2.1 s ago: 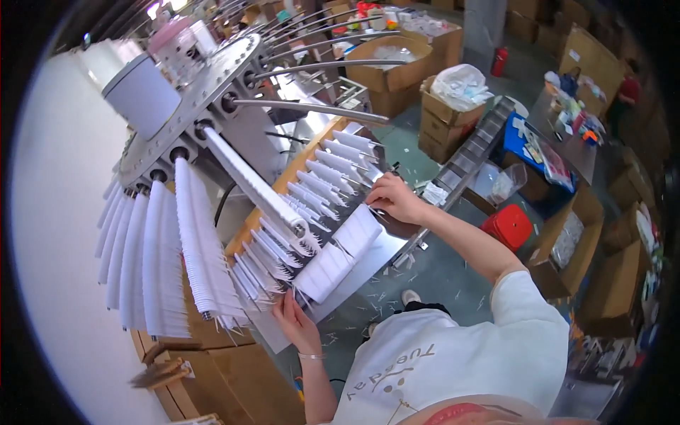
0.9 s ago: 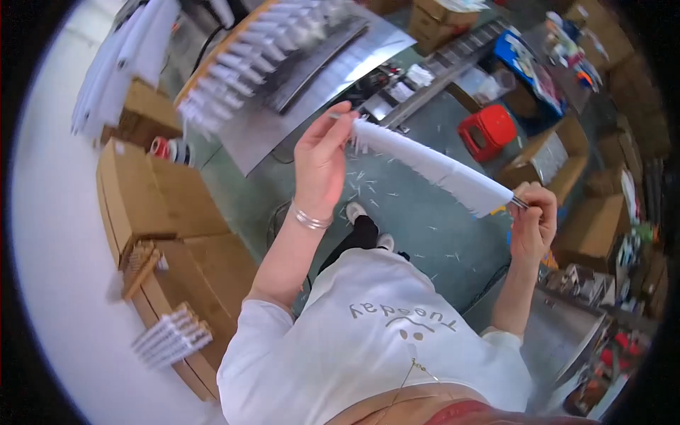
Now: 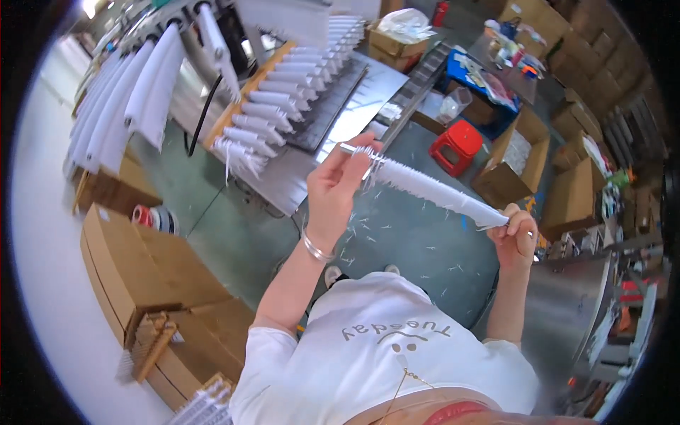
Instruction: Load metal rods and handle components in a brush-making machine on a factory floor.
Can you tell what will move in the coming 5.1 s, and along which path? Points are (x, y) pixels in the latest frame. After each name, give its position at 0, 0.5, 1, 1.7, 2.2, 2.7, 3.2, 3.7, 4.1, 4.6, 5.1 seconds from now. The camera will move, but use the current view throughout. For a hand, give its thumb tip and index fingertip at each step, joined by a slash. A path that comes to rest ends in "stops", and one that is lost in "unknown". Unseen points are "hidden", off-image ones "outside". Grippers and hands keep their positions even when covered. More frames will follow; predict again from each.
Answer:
long metal rod: (440, 183) (469, 199) (497, 197) (513, 194) (498, 184) (509, 199) (513, 191) (511, 186) (509, 188) (511, 192) (504, 196)
long bunch of white plastic strips: (436, 190) (462, 202) (490, 200) (510, 199) (495, 192) (506, 205) (509, 196) (508, 195) (506, 196) (507, 201) (497, 195)
left hand: (369, 157)/(375, 139) (388, 159)/(396, 143) (416, 153)/(414, 129) (455, 158)/(446, 141) (452, 160)/(441, 145) (459, 163)/(450, 153) (467, 159)/(462, 153) (467, 157)/(459, 137) (467, 164)/(462, 134) (467, 174)/(465, 169) (449, 160)/(444, 143)
right hand: (532, 226)/(513, 234) (539, 246)/(518, 253) (552, 245)/(532, 251) (565, 254)/(546, 258) (560, 242)/(542, 249) (560, 257)/(543, 261) (558, 252)/(541, 254) (562, 251)/(544, 255) (563, 250)/(546, 255) (564, 251)/(546, 255) (557, 251)/(540, 252)

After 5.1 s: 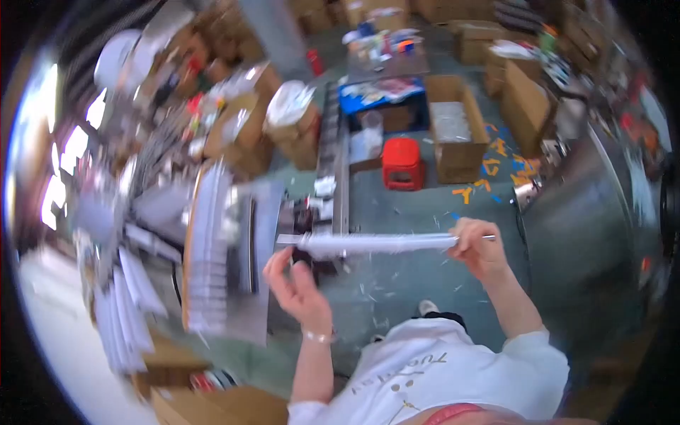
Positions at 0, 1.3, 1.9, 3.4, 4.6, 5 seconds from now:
long metal rod: (382, 238) (322, 301) (262, 320) (260, 318) (380, 230) (323, 180)
long bunch of white plastic strips: (374, 244) (322, 308) (269, 324) (264, 323) (379, 215) (326, 171)
left hand: (301, 260)/(292, 248) (251, 325)/(267, 301) (225, 320)/(231, 303) (221, 328)/(226, 327) (349, 175)/(356, 175) (292, 138)/(308, 130)
right hand: (486, 234)/(471, 247) (397, 291)/(393, 291) (319, 323)/(327, 315) (317, 319)/(330, 314) (349, 166)/(348, 175) (299, 140)/(298, 145)

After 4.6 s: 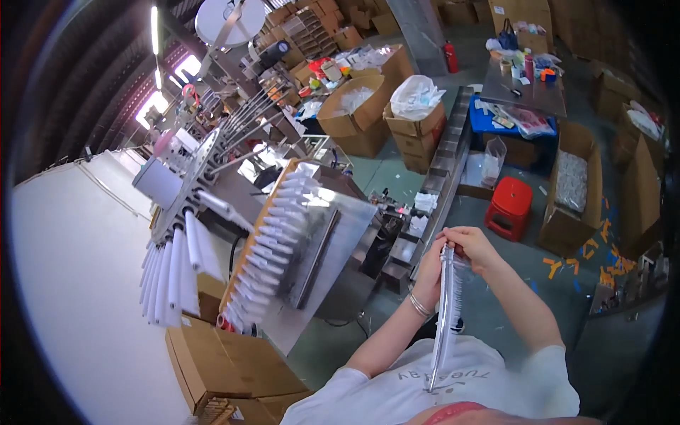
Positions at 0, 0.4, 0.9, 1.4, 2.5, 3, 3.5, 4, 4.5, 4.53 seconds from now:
long metal rod: (443, 313) (412, 237) (411, 179) (422, 128) (349, 109) (343, 116) (353, 111) (370, 95) (376, 90) (376, 90)
long bunch of white plastic strips: (452, 297) (420, 222) (410, 164) (426, 128) (355, 105) (348, 114) (354, 108) (369, 90) (377, 85) (377, 85)
left hand: (442, 238)/(450, 242) (396, 171)/(417, 169) (372, 133)/(390, 129) (436, 150)/(439, 153) (324, 154)/(308, 147) (310, 154)/(294, 147) (315, 138)/(304, 126) (335, 103)/(330, 98) (352, 97)/(349, 95) (351, 97)/(349, 96)
right hand: (446, 230)/(442, 238) (404, 173)/(402, 178) (384, 140)/(383, 145) (396, 106)/(396, 111) (381, 57)/(380, 61) (382, 68)/(379, 73) (400, 70)/(401, 76) (408, 67)/(406, 71) (403, 67)/(402, 71) (402, 67)/(402, 71)

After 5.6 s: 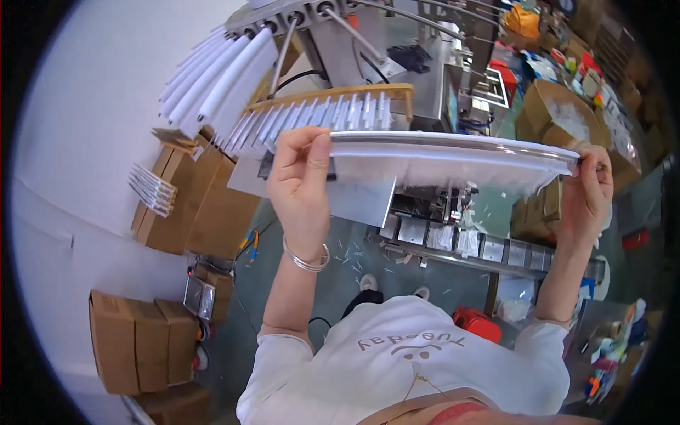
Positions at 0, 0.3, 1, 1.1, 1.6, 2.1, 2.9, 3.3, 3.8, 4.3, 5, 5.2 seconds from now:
long metal rod: (457, 142) (437, 157) (284, 199) (274, 201) (264, 106) (282, 92) (351, 220) (340, 218) (313, 233) (315, 229) (323, 216) (319, 203)
long bunch of white plastic strips: (455, 165) (430, 183) (208, 200) (210, 202) (199, 124) (219, 91) stops
left hand: (326, 140)/(327, 135) (309, 138)/(310, 130) (260, 95)/(293, 80) (264, 97)/(294, 79) (283, 176)/(281, 142) (281, 177)/(283, 162) (290, 103)/(288, 100) (282, 94)/(285, 95) (284, 102)/(285, 101) (264, 102)/(268, 102) (260, 131)/(240, 124) (251, 132)/(238, 128)
right hand: (592, 163)/(583, 159) (597, 226)/(590, 210) outside/(343, 422) (278, 415)/(312, 409) (263, 222)/(266, 193) (279, 154)/(302, 127) (273, 422)/(308, 387) (263, 397)/(309, 385) (264, 415)/(307, 399) (281, 419)/(317, 397) (274, 420)/(296, 398) (270, 415)/(288, 391)

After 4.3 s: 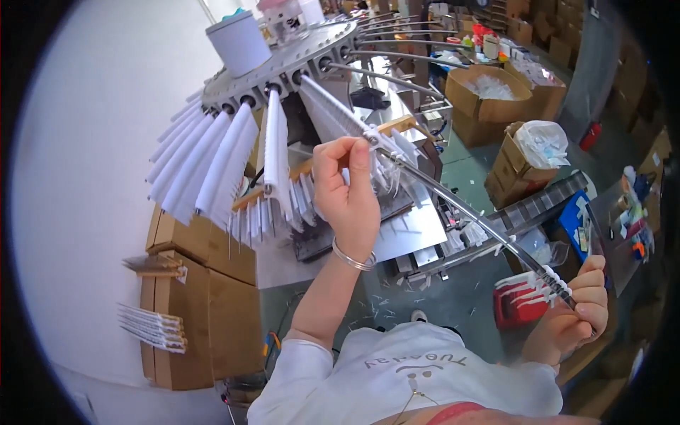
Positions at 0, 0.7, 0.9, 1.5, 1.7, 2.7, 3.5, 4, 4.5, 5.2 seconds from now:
long metal rod: (483, 223) (471, 218) (460, 211) (463, 204) (461, 198) (461, 191) (452, 199) (443, 214) (464, 247) (488, 244)
left hand: (361, 147)/(359, 148) (360, 180)/(333, 179) (348, 185)/(328, 186) (294, 177)/(289, 173) (298, 187)/(289, 182) (332, 187)/(317, 200) (332, 193)/(322, 201) (349, 205)/(336, 209) (370, 222)/(354, 224) (451, 275)/(459, 254)
right hand: (580, 340)/(575, 309) (574, 355)/(568, 327) (572, 353)/(563, 327) (584, 303)/(568, 294) (581, 279)/(567, 270) (586, 249)/(571, 246) (578, 268)/(563, 263) (556, 318)/(545, 306) (550, 365)/(539, 353) (592, 320)/(582, 311)

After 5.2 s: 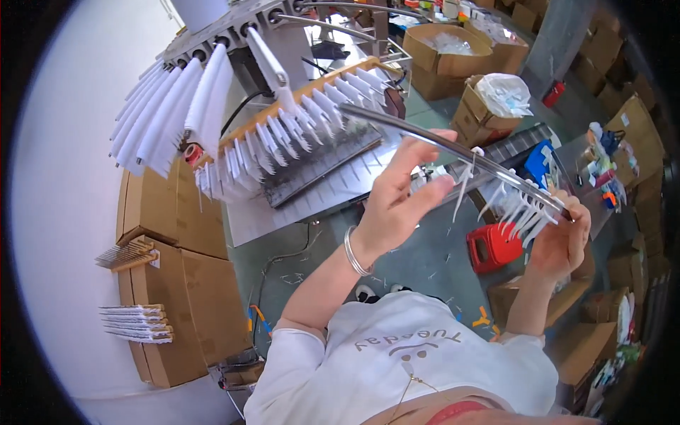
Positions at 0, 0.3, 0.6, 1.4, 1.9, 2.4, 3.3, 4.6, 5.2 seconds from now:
long metal rod: (467, 155) (454, 175) (443, 167) (310, 228) (234, 282) (207, 242) (226, 242) (210, 230) (235, 232)
short bunch of white plastic strips: (208, 181) (208, 181) (208, 181) (208, 181) (208, 181) (208, 181) (208, 181) (220, 186) (265, 280)
left hand: (441, 175)/(444, 153) (454, 177)/(461, 157) (353, 172)/(353, 150) (253, 243)/(248, 228) (255, 270)/(260, 250) (218, 205)/(206, 190) (210, 164)/(214, 157) (210, 177)/(219, 174) (241, 265)/(253, 265)
right hand: (586, 225)/(574, 215) (576, 210)/(565, 206) (559, 195)/(548, 194) (416, 315)/(406, 294) (269, 257)/(295, 228) (221, 337)/(224, 319) (238, 332)/(247, 324) (216, 264)/(218, 259) (245, 331)/(255, 325)

